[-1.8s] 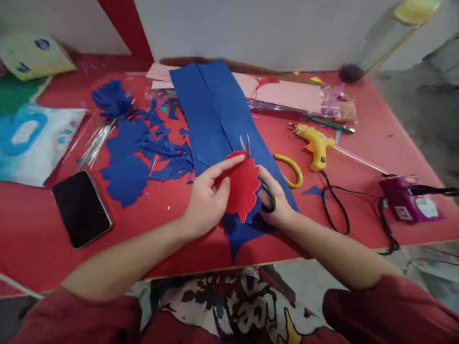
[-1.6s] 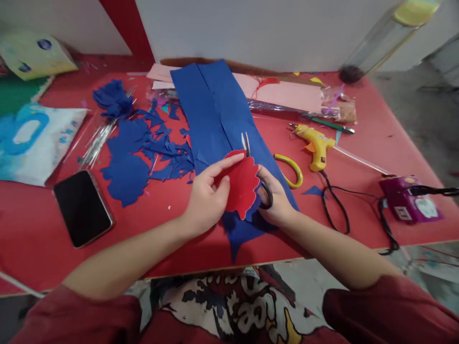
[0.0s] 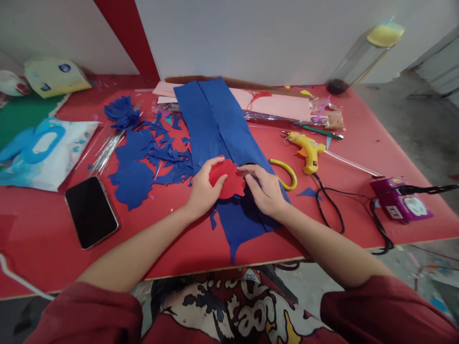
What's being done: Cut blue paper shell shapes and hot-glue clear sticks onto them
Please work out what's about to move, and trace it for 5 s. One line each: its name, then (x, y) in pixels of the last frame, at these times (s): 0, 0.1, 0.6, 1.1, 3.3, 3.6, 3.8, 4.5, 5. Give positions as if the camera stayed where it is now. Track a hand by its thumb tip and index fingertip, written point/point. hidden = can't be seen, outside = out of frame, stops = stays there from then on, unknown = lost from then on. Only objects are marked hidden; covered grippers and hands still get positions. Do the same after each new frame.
red shell-shaped paper template: (227, 180) (226, 180) (221, 181) (223, 178) (221, 186) (220, 188) (221, 187) (212, 199) (212, 201)
blue paper shell cutout: hidden hidden hidden (191, 197) (106, 169) (127, 176) (130, 174) (144, 185) (144, 185)
left hand: (225, 174)/(224, 160) (224, 174)/(223, 160) (218, 177)/(206, 155) (201, 168)/(196, 174) (115, 143)/(123, 157) (139, 154)/(138, 157) (137, 153)/(142, 160) (146, 162)/(141, 145) (198, 182)/(200, 170)
right hand: (245, 176)/(236, 172) (240, 180)/(237, 173) (236, 181)/(238, 179) (239, 179)/(241, 182) (238, 182)/(235, 185) (238, 182)/(235, 185) (237, 182)/(235, 185) (232, 191)/(227, 187) (250, 177)/(241, 169)

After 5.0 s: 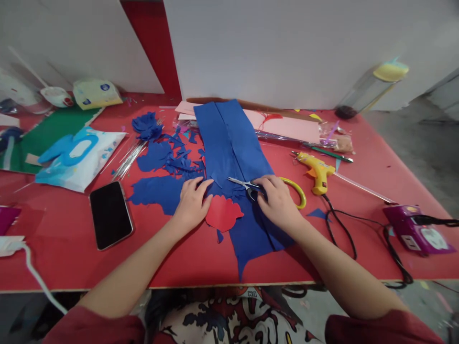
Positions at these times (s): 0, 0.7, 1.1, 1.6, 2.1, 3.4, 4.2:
small black-handled scissors: (248, 186) (268, 189) (295, 188) hidden hidden (305, 189) (305, 189)
large blue paper sheet: (240, 170) (240, 170) (240, 170) (246, 178) (263, 174) (262, 179) (284, 13)
shorter blue paper sheet: (215, 153) (215, 153) (215, 153) (207, 152) (196, 152) (203, 126) hidden
left hand: (210, 194)/(213, 183) (209, 194)/(213, 186) (207, 193)/(212, 184) (197, 189)/(205, 173) (184, 160)/(196, 145) (228, 148)/(240, 93) (217, 181)/(226, 166)
right hand: (260, 193)/(252, 185) (281, 195)/(271, 189) (306, 195)/(304, 188) (264, 166)/(264, 155) (266, 130)/(251, 122) (242, 100)/(240, 107) outside

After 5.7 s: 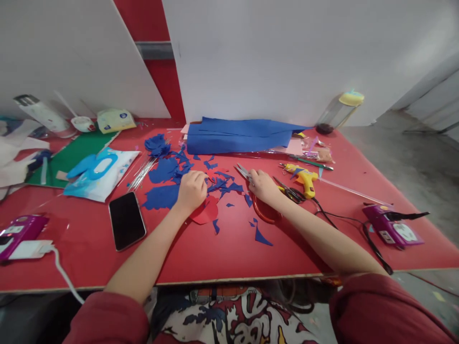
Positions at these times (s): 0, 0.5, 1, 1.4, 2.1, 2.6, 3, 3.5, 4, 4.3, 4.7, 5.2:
red shell-shaped paper template: (205, 210) (211, 212) (208, 214) (205, 204) (228, 174) (253, 131) stops
red scalloped paper piece: hidden hidden (214, 169) (217, 168) (224, 170) hidden hidden hidden hidden hidden hidden hidden
pile of blue paper scraps: (204, 177) (204, 177) (204, 177) (204, 177) (204, 177) (204, 177) (204, 177) (186, 169) (180, 163) (182, 162) (190, 163) (190, 163)
left hand: (203, 182)/(208, 180) (222, 215)/(210, 198) (214, 198)/(205, 187) (198, 186)/(198, 180) (199, 187)/(201, 183) (180, 189)/(180, 181) (179, 202)/(172, 199) (166, 190)/(172, 190) (168, 188)/(172, 176) (170, 185)/(171, 174) (166, 184)/(170, 174) (158, 186)/(160, 184)
right hand: (253, 182)/(251, 178) (231, 170)/(229, 166) (220, 161)/(219, 162) (226, 161)/(217, 161) (234, 163)/(226, 163) (245, 182)/(240, 164) (233, 229)/(228, 206) (184, 189)/(183, 173) (188, 162)/(185, 159) (191, 165)/(190, 164) (186, 229)/(179, 206) (196, 192)/(190, 192)

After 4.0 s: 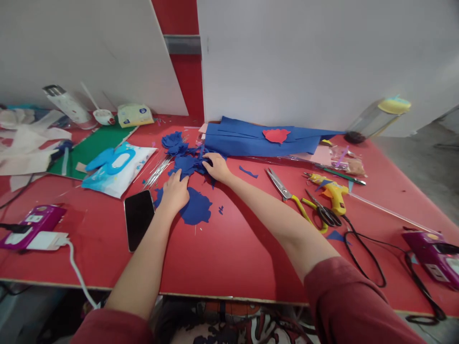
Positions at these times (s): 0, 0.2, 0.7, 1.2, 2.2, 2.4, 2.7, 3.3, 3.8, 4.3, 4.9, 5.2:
blue paper shell cutout: (195, 208) (195, 208) (195, 208) (189, 198) (255, 226) (259, 233) stops
blue paper shell cutout: hidden hidden hidden hidden (244, 212) (237, 210) (237, 210) (237, 210) (237, 210) (237, 210) (211, 186) (184, 179)
blue paper shell cutout: hidden hidden hidden hidden (260, 202) (253, 206) (251, 198) stops
pile of blue paper scraps: (196, 162) (200, 162) (208, 163) stops
thin clear stick: hidden hidden hidden (205, 220) (205, 220) (205, 220) (205, 220) (198, 211) (199, 232) (205, 229) stops
left hand: (184, 188)/(188, 176) (185, 185)/(186, 173) (182, 184)/(186, 173) (173, 185)/(175, 183) (245, 216)/(244, 209) (226, 198)/(225, 190) (194, 196)/(191, 193) (186, 204)/(186, 205) (190, 201)/(192, 198) (203, 204)/(203, 201) (202, 191)/(208, 186) (185, 186)/(180, 170)
right hand: (206, 162)/(202, 159) (209, 166)/(208, 165) (202, 235)/(195, 210) (214, 195)/(207, 195) (277, 206)/(268, 201) (265, 219)/(254, 211) (251, 236)/(243, 223) (292, 207)/(289, 203) (297, 221)/(291, 205) (302, 210)/(306, 202) (297, 216)/(297, 206) (282, 210)/(281, 203)

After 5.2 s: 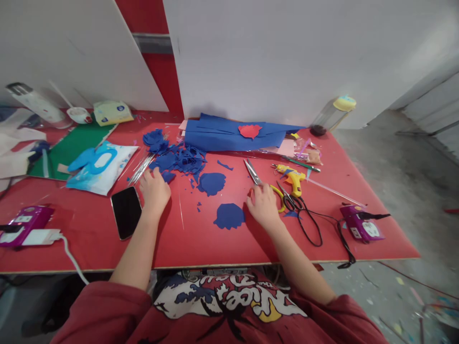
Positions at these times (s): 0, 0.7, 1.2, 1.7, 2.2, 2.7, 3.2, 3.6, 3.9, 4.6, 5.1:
blue paper shell cutout: (211, 184) (213, 182) (215, 183) (210, 180) (221, 188) (216, 183) stops
blue paper shell cutout: (213, 182) (218, 180) (235, 170) (235, 177) stops
thin clear stick: (181, 212) (181, 212) (181, 212) (181, 212) (181, 212) (181, 212) (183, 210) (184, 209) (187, 197) (198, 196) hidden
left hand: (167, 182)/(161, 168) (211, 191)/(209, 181) (207, 189)/(210, 187) (205, 183)/(206, 185) (226, 207)/(225, 196) (214, 194)/(216, 187) (195, 186)/(195, 183) (184, 187)/(185, 190) (182, 183)/(186, 180) (188, 184)/(189, 185) (198, 191)/(198, 192)
right hand: (249, 197)/(250, 191) (217, 190)/(215, 192) (248, 174)/(246, 174) (242, 184)/(240, 183) (246, 184)/(241, 180) (247, 183)/(243, 177) (235, 192)/(231, 185) (231, 192)/(228, 187) (192, 236)/(184, 222) (208, 223)/(203, 222) (211, 221)/(206, 220)

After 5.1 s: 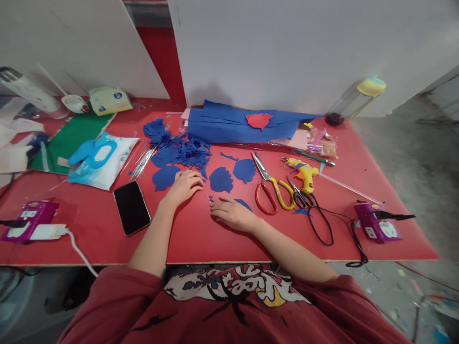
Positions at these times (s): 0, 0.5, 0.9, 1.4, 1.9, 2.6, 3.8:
blue paper shell cutout: (221, 180) (221, 180) (221, 180) (221, 180) (215, 185) (208, 183) (210, 184)
blue paper shell cutout: (245, 170) (245, 170) (245, 170) (245, 170) (235, 175) stops
thin clear stick: hidden hidden hidden (231, 181) (230, 176) (230, 171) (230, 171)
left hand: (202, 186)/(202, 187) (202, 185)/(202, 187) (203, 178)/(205, 179) (206, 180)/(209, 180) (203, 180)/(207, 174) (205, 185)/(214, 177) (212, 181)/(216, 179)
right hand: (216, 217)/(211, 217) (218, 211)/(212, 210) (229, 200)/(223, 202) (248, 183)/(247, 183) (232, 190)/(231, 185) (243, 181)/(242, 173) (258, 180)/(254, 177)

